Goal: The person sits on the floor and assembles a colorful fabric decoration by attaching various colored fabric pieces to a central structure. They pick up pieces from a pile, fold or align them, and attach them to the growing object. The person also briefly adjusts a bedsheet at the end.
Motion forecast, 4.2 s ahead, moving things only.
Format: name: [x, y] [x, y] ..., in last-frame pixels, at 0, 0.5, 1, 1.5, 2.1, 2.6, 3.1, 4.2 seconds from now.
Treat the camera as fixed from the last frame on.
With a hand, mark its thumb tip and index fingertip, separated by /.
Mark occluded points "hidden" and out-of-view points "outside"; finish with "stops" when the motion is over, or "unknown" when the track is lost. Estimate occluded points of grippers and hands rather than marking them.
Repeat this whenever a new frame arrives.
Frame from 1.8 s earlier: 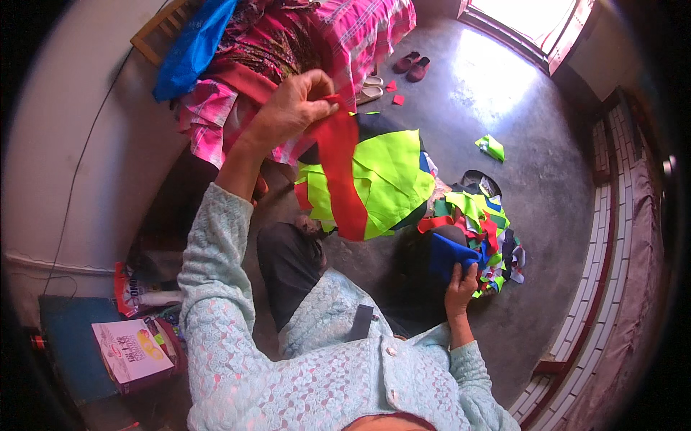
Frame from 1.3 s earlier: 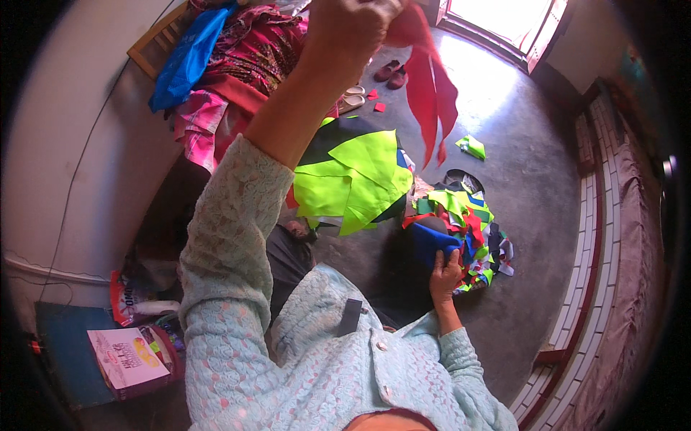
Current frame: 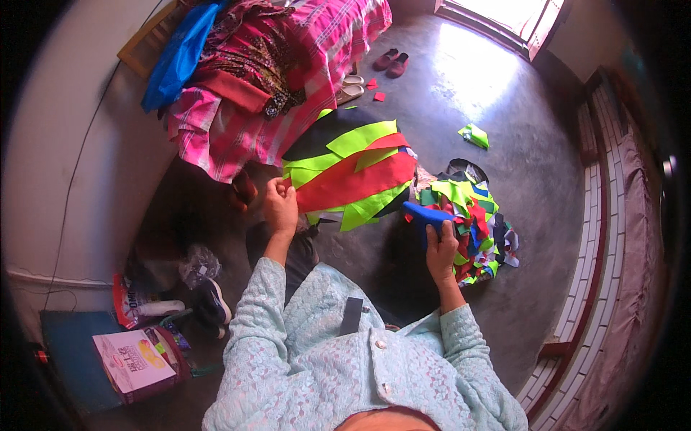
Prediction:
long red fabric strip: [354, 181] [362, 182] [379, 176] [378, 175] [380, 177] [382, 181] [385, 179] [353, 183]
left hand: [293, 188]/[284, 181] [389, 153]/[394, 138] [397, 127]/[393, 132] [395, 143]/[402, 136] [395, 142]/[409, 141] [405, 155]/[405, 147] [412, 140]/[403, 144] [304, 197]/[289, 192]

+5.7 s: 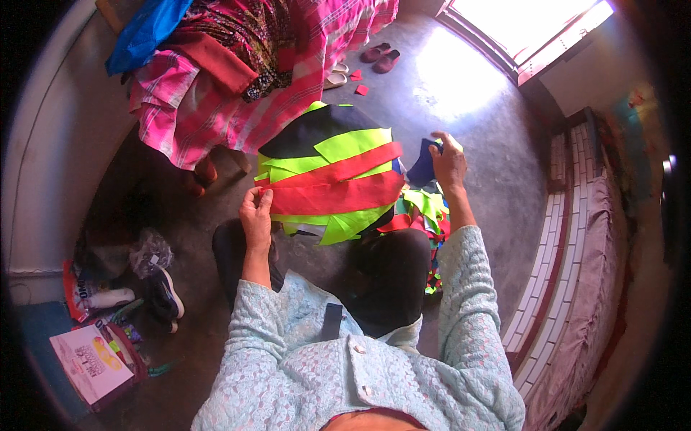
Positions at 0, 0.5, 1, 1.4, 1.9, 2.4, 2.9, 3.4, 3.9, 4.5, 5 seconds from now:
long red fabric strip: [335, 191] [332, 192] [339, 189] [344, 191] [344, 188] [340, 188] [343, 187] [349, 189] [340, 182] [378, 162] [378, 162]
blue fabric square: [425, 164] [408, 205] [412, 197] [418, 211] [414, 193] [407, 196] [415, 193] [419, 201] [425, 177] [339, 180] [337, 180]
left hand: [268, 190]/[266, 189] [269, 191]/[267, 187] [282, 198]/[277, 181] [283, 201]/[276, 195] [285, 201]/[278, 198] [284, 201]/[278, 201] [290, 205]/[280, 202] [290, 206]/[280, 203] [287, 202]/[275, 190] [289, 201]/[277, 190] [272, 197]/[259, 192]
right hand: [430, 148]/[434, 140] [403, 187]/[404, 184] [401, 184]/[406, 177] [418, 182]/[423, 177] [417, 166]/[420, 158] [402, 172]/[406, 164] [411, 165]/[414, 162] [418, 163]/[423, 165] [433, 148]/[435, 135] [374, 162]/[372, 152] [432, 264]/[431, 260]

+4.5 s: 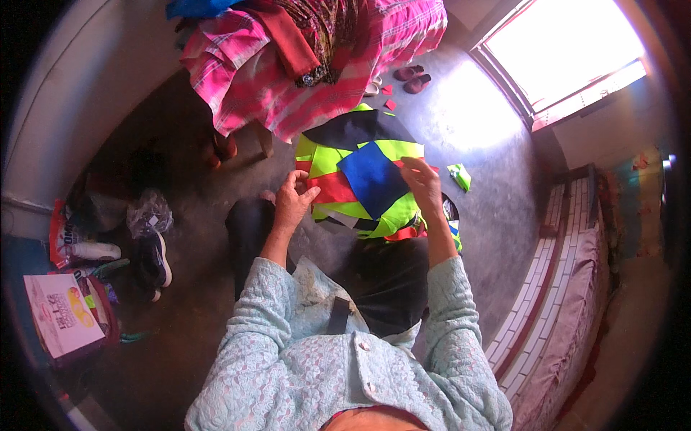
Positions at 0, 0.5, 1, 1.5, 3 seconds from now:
basket of colorful fabric scraps: [448, 228] [448, 228] [448, 228] [432, 253] [417, 252]
left hand: [317, 190]/[307, 177] [302, 182]/[290, 175] [343, 177]/[334, 154] [340, 182]/[331, 157] [333, 191]/[323, 163]
right hand: [406, 171]/[406, 161] [432, 276]/[432, 273] [387, 301]/[388, 296] [388, 303]/[391, 304] [421, 301]/[414, 316]

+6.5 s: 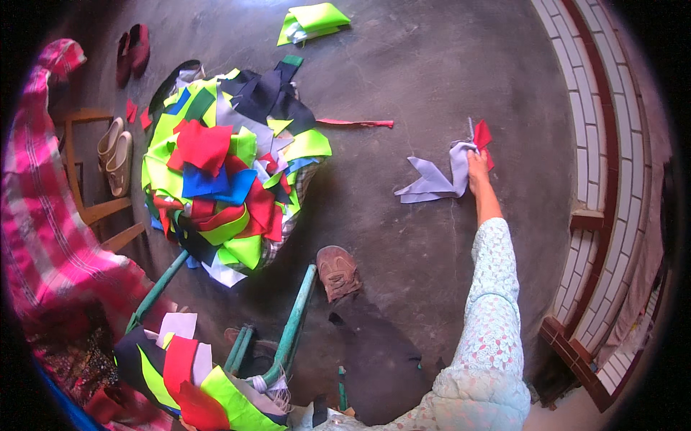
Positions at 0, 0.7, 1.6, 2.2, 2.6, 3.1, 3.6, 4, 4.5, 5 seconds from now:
gray fabric strip: [437, 180] [434, 185] [398, 400] outside [215, 400] [218, 396] outside outside outside [307, 350]
small red fabric scrap: [483, 140] [426, 162] outside hidden outside stops
right hand: [469, 150]/[467, 150] [457, 172]/[445, 169] [438, 360]/[418, 351] outside [236, 407]/[218, 388] [238, 401]/[231, 389] unknown

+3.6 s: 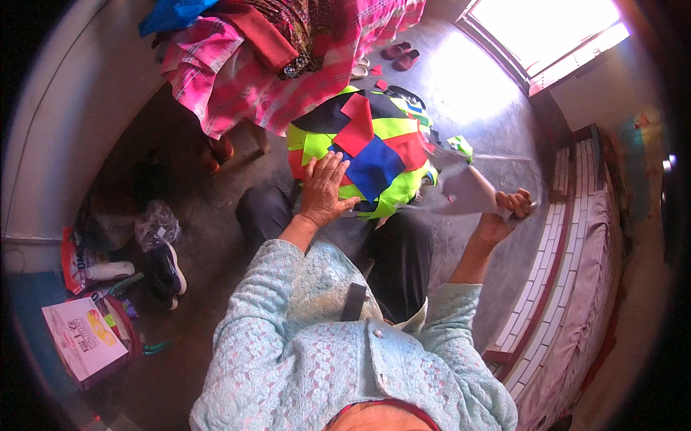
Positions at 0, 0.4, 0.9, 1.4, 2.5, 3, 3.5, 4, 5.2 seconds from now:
gray fabric strip: [466, 192] [506, 212] [447, 200] [448, 191] [371, 120] [366, 113] stops
left hand: [356, 199]/[348, 161] [354, 197]/[347, 162] [353, 198]/[348, 163] [352, 197]/[347, 163] [354, 198]/[349, 164] [349, 196]/[344, 163] [347, 210]/[372, 189] [339, 191]/[366, 189] [306, 141]/[294, 126]
right hand: [515, 205]/[517, 193] [512, 214]/[511, 210] [456, 196]/[456, 188] [474, 193]/[479, 186] [433, 143]/[432, 135] [431, 243]/[447, 227] [428, 240]/[445, 225] [434, 244]/[448, 228] [431, 238]/[446, 223]

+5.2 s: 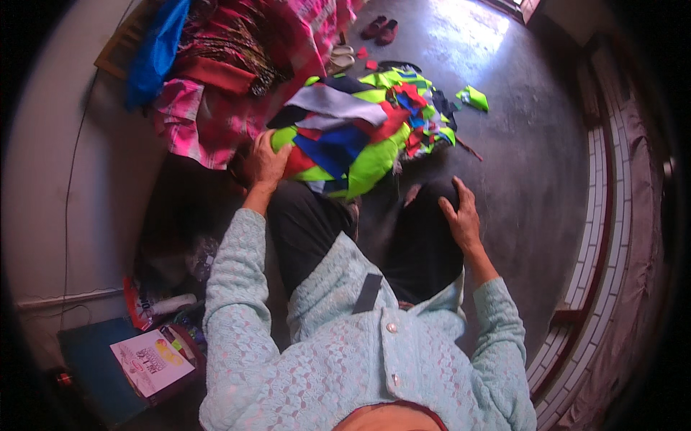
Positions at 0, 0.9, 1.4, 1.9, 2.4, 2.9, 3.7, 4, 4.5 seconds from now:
green stool stacked with fabric pieces: [335, 136] [338, 138] [320, 130] [325, 132] [318, 128] [321, 131] [322, 124] stops
left hand: [290, 146]/[276, 137] [291, 147]/[294, 142] [278, 147]/[277, 142] [279, 142]/[279, 137] [275, 140]/[273, 138] [278, 142]/[272, 137] [325, 119]/[310, 103] [347, 142]/[344, 111] [345, 146]/[339, 114]
right hand: [441, 201]/[456, 180] [392, 141]/[387, 144] [376, 129]/[386, 126] [440, 209]/[457, 181] [445, 217]/[465, 193] [463, 231]/[485, 208] [497, 275]/[504, 271] [499, 285]/[503, 280] [500, 290]/[504, 284]

